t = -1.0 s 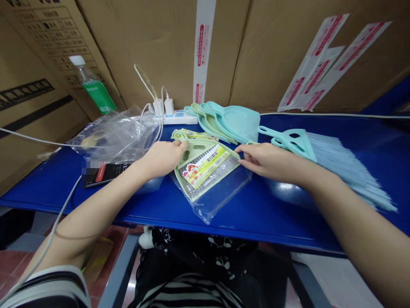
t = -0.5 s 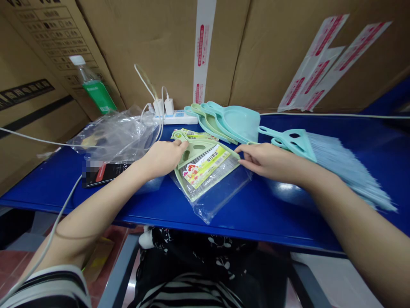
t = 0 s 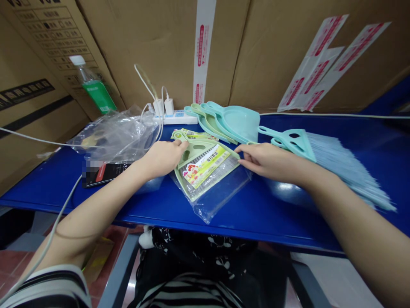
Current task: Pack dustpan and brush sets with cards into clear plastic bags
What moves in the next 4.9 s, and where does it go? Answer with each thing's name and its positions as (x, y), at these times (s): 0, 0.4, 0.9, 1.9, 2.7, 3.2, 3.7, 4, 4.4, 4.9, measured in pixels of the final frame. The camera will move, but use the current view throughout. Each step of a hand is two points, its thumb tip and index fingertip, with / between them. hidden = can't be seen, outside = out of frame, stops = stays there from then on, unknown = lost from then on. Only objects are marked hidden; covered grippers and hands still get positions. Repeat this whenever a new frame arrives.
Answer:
right hand: (238, 160)/(233, 161) (237, 160)/(233, 161) (238, 161)/(234, 162) (237, 162)/(234, 163) (238, 161)/(235, 162) (237, 162)/(235, 162) (238, 161)/(231, 159) (242, 159)/(232, 157) (243, 161)/(231, 155) (246, 168)/(236, 167)

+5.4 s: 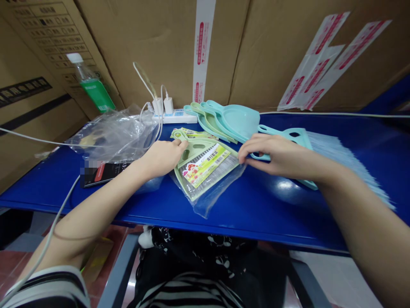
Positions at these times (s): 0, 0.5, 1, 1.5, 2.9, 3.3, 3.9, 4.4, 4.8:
green dustpan and brush set in clear bag: (206, 168) (205, 167) (204, 163) (209, 165) (209, 162) stops
left hand: (175, 152)/(181, 149) (178, 151)/(182, 148) (189, 143)/(189, 145) (190, 179)/(189, 187) (192, 179)/(186, 186) (183, 168)/(194, 170) (186, 169)/(200, 174) (178, 171)/(176, 174) (179, 169)/(175, 167)
right hand: (243, 162)/(242, 168) (239, 168)/(236, 168) (236, 167)/(237, 174) (240, 180)/(251, 187) (228, 173)/(229, 179) (237, 170)/(228, 167) (231, 172)/(216, 176) (237, 171)/(245, 179) (238, 168)/(241, 168)

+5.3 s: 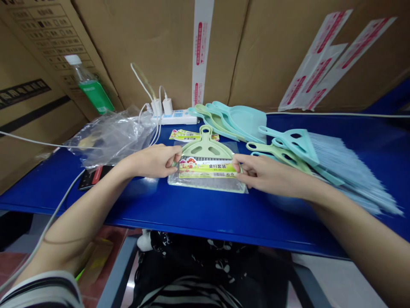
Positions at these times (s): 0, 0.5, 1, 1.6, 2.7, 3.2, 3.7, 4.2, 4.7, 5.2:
green dustpan and brush set in clear bag: (207, 164) (208, 162) (206, 164) (207, 165) hidden hidden (298, 119) (302, 125) stops
light blue dustpan: (246, 121) (246, 121) (246, 121) (246, 121) (246, 121) (246, 121) (246, 121) (232, 114) (239, 117) (237, 118)
light blue brush: (314, 149) (314, 149) (314, 149) (314, 149) (314, 149) (314, 149) (314, 149) (314, 149) (316, 159) (302, 161)
left hand: (174, 168)/(175, 166) (188, 173)/(206, 177) (180, 150)/(178, 153) (174, 158)/(184, 145) (190, 157)/(184, 164) (206, 150)/(215, 145) (235, 132)/(236, 135) (220, 132)/(221, 131) (216, 125)/(227, 121) (192, 143)/(199, 142)
right hand: (236, 175)/(240, 176) (219, 179)/(213, 182) (230, 166)/(235, 163) (234, 157)/(230, 142) unknown

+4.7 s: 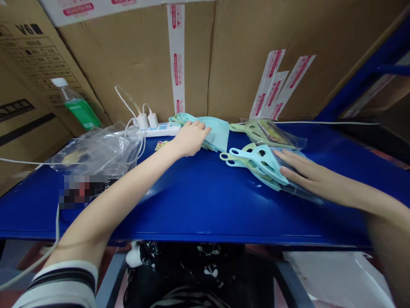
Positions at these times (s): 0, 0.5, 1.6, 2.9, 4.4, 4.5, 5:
light blue dustpan: (213, 131) (212, 132) (206, 126) (184, 185) (197, 202) stops
light blue brush: (277, 163) (265, 166) (260, 165) (189, 175) (193, 197) stops
left hand: (196, 138)/(205, 134) (175, 155)/(182, 153) (200, 139)/(201, 144) (189, 215)/(193, 218) (174, 183)/(183, 181) (174, 184)/(182, 182) (174, 188)/(183, 181)
right hand: (273, 167)/(266, 152) (264, 169)/(252, 158) (252, 168)/(251, 171) (187, 187)/(182, 195) (185, 227)/(171, 185) stops

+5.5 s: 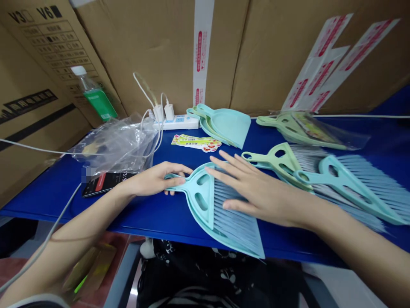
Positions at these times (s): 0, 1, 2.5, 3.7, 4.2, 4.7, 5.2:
light blue dustpan: (223, 205) (217, 199) stops
light blue brush: (217, 200) (211, 194) stops
colorful printed card: (197, 143) (194, 142) (223, 203) (225, 200) stops
left hand: (192, 182)/(199, 178) (181, 181)/(191, 177) stops
right hand: (219, 206)/(202, 171) (215, 141)/(217, 149) (218, 218)/(206, 172) (226, 196)/(217, 170) (234, 173)/(223, 165) (247, 165)/(233, 158) (260, 161)/(245, 154)

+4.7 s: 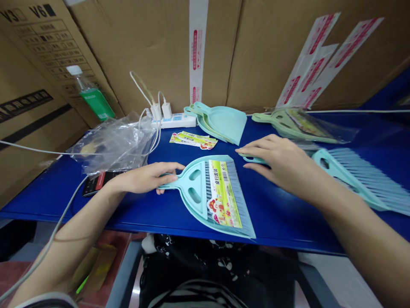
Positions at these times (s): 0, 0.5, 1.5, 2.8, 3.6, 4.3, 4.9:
light blue dustpan: (213, 195) (214, 194) (214, 196) (245, 193) (250, 201) (261, 201) (248, 196)
light blue brush: (208, 190) (208, 190) (207, 192) (239, 189) (243, 195) (254, 196) (243, 192)
colorful printed card: (222, 194) (222, 194) (222, 194) (262, 203) (267, 207) (281, 207) (268, 204)
clear plastic bag: (115, 145) (115, 145) (121, 148) (146, 176) (157, 183) (169, 178) (181, 181)
left hand: (181, 178)/(188, 174) (180, 178)/(188, 174) (129, 134)/(138, 128) (151, 200)/(169, 205) (169, 188)/(176, 184) (182, 178)/(195, 162) (198, 179)/(216, 161)
right hand: (243, 160)/(230, 154) (255, 157)/(242, 150) (220, 161)/(209, 156) (200, 175)/(202, 172) (198, 181)/(202, 178) (207, 183)/(214, 182) (203, 182)/(204, 176)

